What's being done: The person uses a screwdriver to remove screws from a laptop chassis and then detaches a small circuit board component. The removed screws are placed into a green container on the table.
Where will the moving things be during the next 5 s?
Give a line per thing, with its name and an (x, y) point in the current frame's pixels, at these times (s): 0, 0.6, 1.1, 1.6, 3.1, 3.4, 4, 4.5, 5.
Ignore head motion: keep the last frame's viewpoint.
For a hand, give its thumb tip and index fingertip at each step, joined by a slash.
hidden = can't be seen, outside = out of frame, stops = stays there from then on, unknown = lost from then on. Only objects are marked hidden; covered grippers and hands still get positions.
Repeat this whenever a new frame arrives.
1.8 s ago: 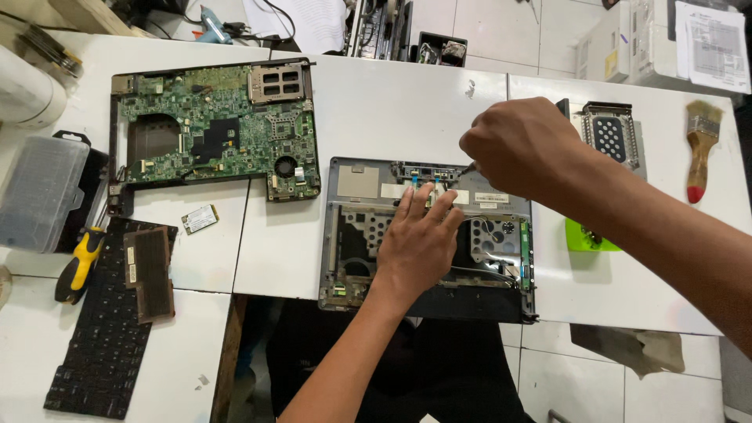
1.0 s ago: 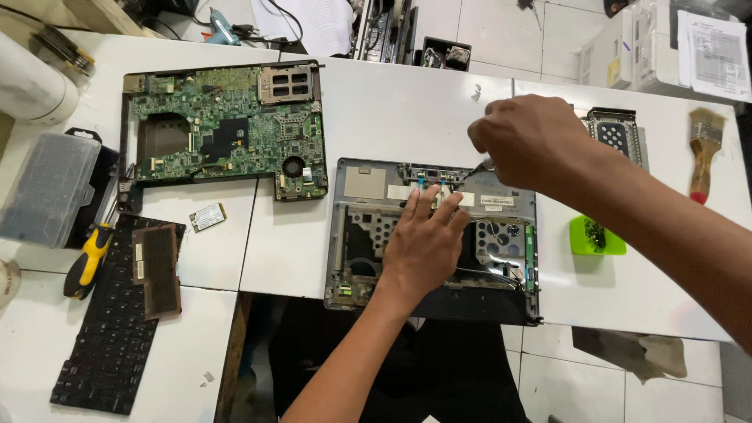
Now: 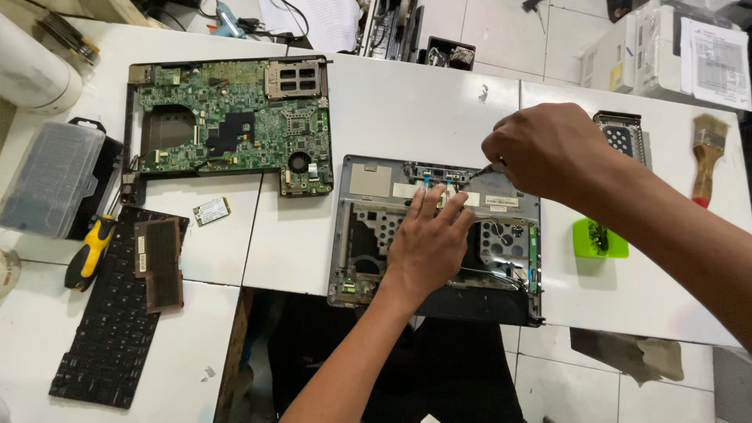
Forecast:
precision screwdriver: (491, 168) (490, 168) (495, 169) (503, 165) (520, 169) (518, 167) (519, 169) (519, 168) (485, 169)
right hand: (505, 164)/(510, 157) (503, 168)/(516, 160) (508, 171)/(517, 163) (517, 162)/(508, 155) (528, 171)/(518, 166) (529, 171)/(516, 166) (525, 173)/(513, 165) (526, 170)/(515, 163) (521, 143)/(525, 162)

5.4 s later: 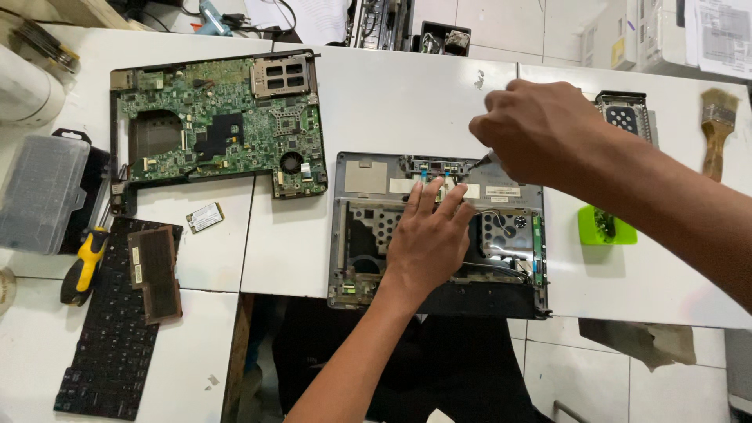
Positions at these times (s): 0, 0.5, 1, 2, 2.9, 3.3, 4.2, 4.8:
precision screwdriver: (485, 160) (485, 157) (529, 150) (612, 147) (724, 164) (731, 163) (614, 163) (531, 170)
short black cable: hidden hidden hidden hidden (449, 175) (449, 175) (461, 193) (463, 187)
left hand: (466, 226)/(469, 210) (466, 225)/(467, 208) (476, 182)/(467, 150) (519, 152)/(518, 157) (606, 222)/(602, 219) (598, 206)/(600, 205) (463, 226)/(469, 206) (454, 226)/(472, 188)
right hand: (497, 147)/(503, 143) (505, 150)/(511, 148) (544, 150)/(537, 151) (618, 158)/(631, 142) (714, 170)/(742, 169) (723, 168)/(749, 165) (633, 176)/(627, 161) (536, 175)/(527, 161)

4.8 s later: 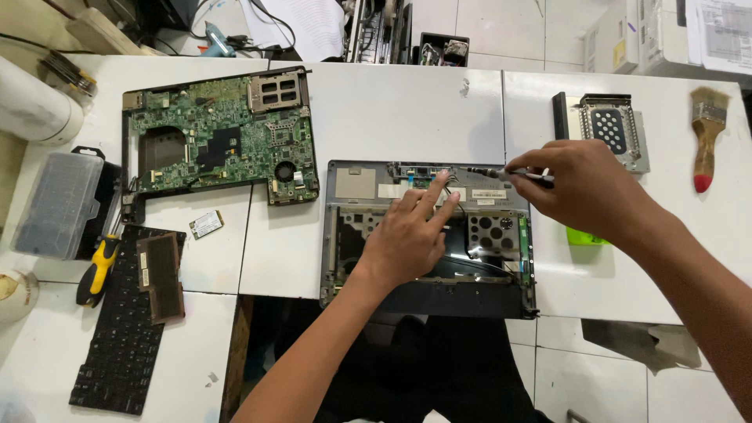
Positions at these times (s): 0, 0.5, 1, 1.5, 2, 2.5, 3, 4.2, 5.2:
precision screwdriver: (510, 176) (501, 175) (488, 180) (441, 181) (456, 163) (446, 170) (445, 170) (437, 160) (434, 160)
left hand: (441, 232)/(456, 195) (438, 235)/(457, 218) (444, 231)/(456, 218) (449, 245)/(462, 234) (454, 248)/(459, 241) (427, 224)/(431, 185) stops
right hand: (514, 181)/(507, 168) (502, 181)/(495, 170) (488, 186)/(486, 172) (453, 198)/(457, 186) (463, 186)/(464, 188) (452, 187)/(458, 191) (453, 188)/(459, 195) (448, 185)/(453, 183) (444, 184)/(450, 179)

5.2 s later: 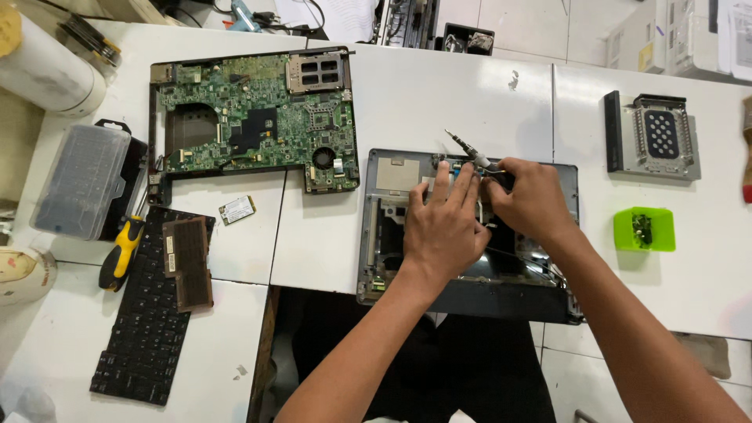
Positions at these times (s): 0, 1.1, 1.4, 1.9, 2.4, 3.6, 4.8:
precision screwdriver: (477, 156) (506, 143) (513, 140) (512, 139) (509, 141) (513, 144) (569, 128)
left hand: (474, 222)/(476, 177) (486, 187)/(479, 178) (482, 182)/(477, 180) (487, 184)/(483, 164) (478, 181)/(475, 182) (468, 184)/(466, 180) (487, 121)/(490, 107)
right hand: (487, 182)/(492, 177) (509, 164)/(511, 160) (513, 163)/(515, 160) (515, 161)/(516, 161) (512, 165)/(514, 165) (515, 166)/(516, 170) (560, 145)/(555, 161)

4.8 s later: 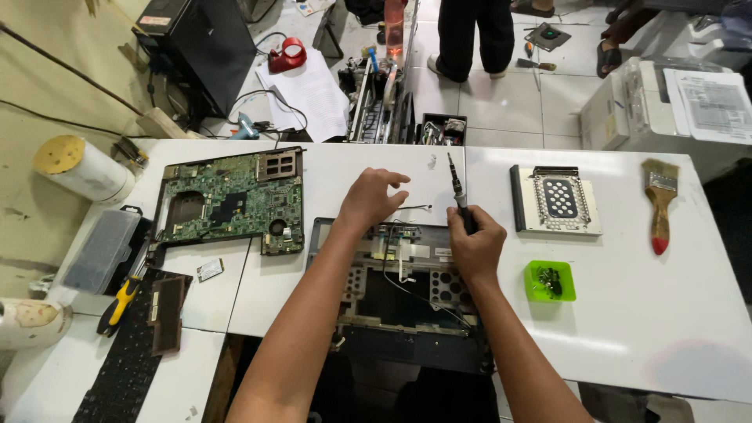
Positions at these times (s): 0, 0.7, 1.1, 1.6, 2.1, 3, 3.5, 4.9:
precision screwdriver: (459, 194) (439, 197) (437, 197) (440, 196) (437, 199) (438, 198) (437, 198) (413, 211)
thin gray antenna wire: (418, 297) (418, 297) (421, 297) (450, 345) (427, 356) stops
left hand: (403, 192)/(407, 181) (391, 253)/(379, 237) (378, 256)/(372, 253) (419, 405)/(421, 398) (412, 312)/(414, 316) (380, 234)/(377, 233) (381, 235)/(378, 235) (381, 237)/(374, 243)
right hand: (455, 208)/(454, 220) (439, 208)/(442, 219) (438, 207)/(440, 217) (439, 209)/(443, 220) (436, 211)/(441, 222) (441, 208)/(440, 216) (439, 208)/(440, 216) (400, 228)/(427, 232)

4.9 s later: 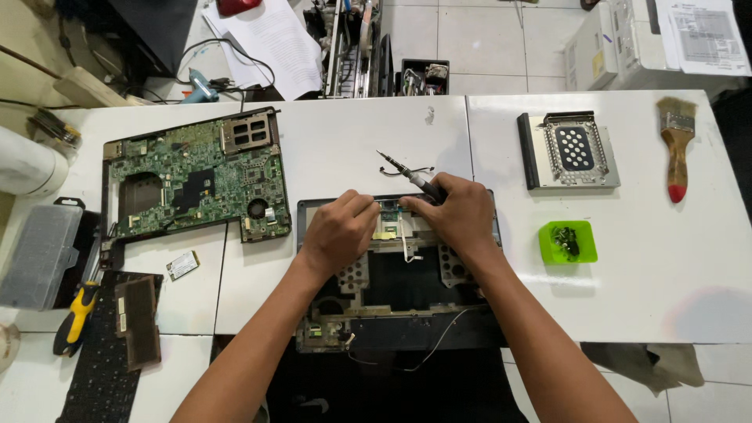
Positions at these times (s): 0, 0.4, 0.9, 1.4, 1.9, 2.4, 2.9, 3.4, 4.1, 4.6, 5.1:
left hand: (381, 210)/(372, 218) (369, 207)/(369, 205) (373, 210)/(368, 206) (373, 205)/(371, 206) (376, 206)/(372, 205) (380, 209)/(372, 214) (382, 243)/(376, 243) (398, 219)/(394, 211) (395, 207)/(393, 206) (403, 213)/(399, 211) (401, 216)/(396, 219)
right hand: (402, 198)/(432, 200) (402, 198)/(431, 200) (411, 196)/(432, 202) (413, 192)/(429, 198) (407, 191)/(426, 197) (408, 193)/(428, 199) (410, 191)/(428, 200) (415, 191)/(431, 200) (412, 188)/(430, 199) stops

